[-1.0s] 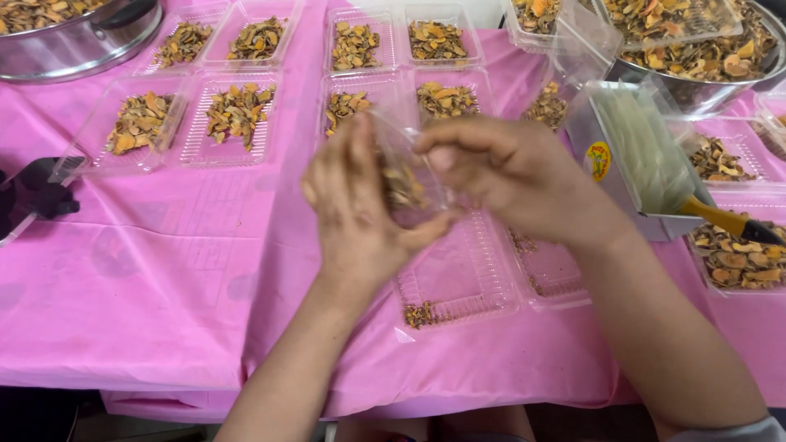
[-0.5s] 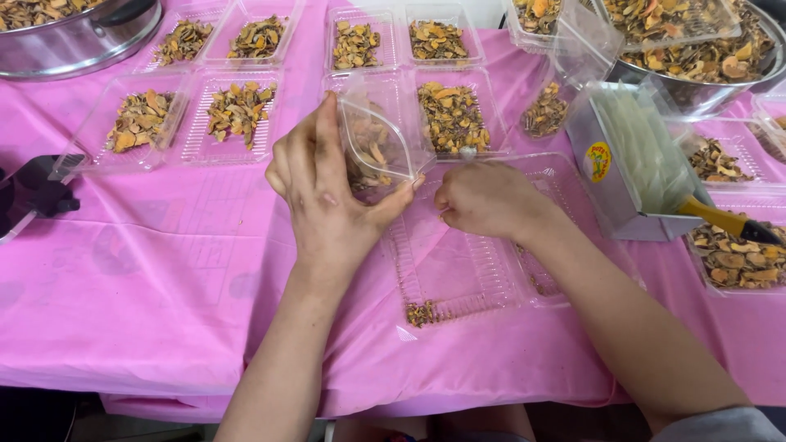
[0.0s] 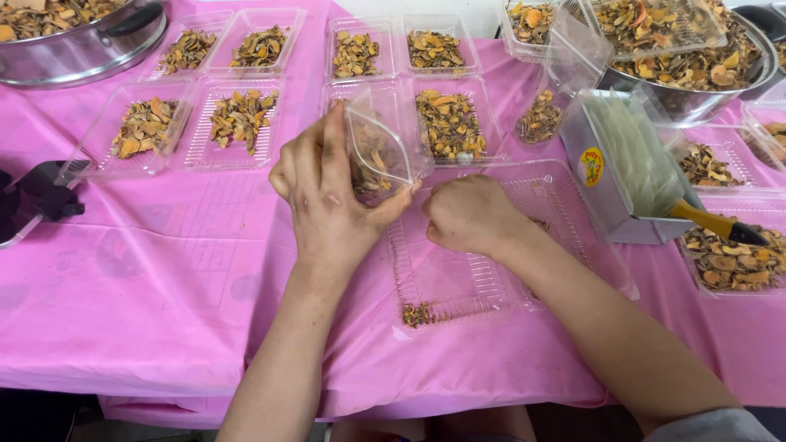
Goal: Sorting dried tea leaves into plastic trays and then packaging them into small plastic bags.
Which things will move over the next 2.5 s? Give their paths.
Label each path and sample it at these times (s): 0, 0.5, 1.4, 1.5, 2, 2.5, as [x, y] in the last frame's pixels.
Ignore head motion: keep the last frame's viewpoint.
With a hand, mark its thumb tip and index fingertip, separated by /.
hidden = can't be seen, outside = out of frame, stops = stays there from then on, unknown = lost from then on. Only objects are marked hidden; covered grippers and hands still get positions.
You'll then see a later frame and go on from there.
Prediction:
small clear zip bag of dried tea: [382, 151] [415, 177] [495, 133] [519, 122] [545, 69] [565, 97]
left hand: [415, 191]/[336, 110] [437, 218]/[385, 127] [512, 97]/[506, 81] [542, 59]/[546, 48] [558, 7]/outside [607, 53]/[611, 32]
right hand: [438, 222]/[455, 226] [445, 143]/[430, 135] [551, 81]/[551, 86] [590, 64]/[589, 68] [619, 68]/[618, 32] [631, 55]/[637, 34]

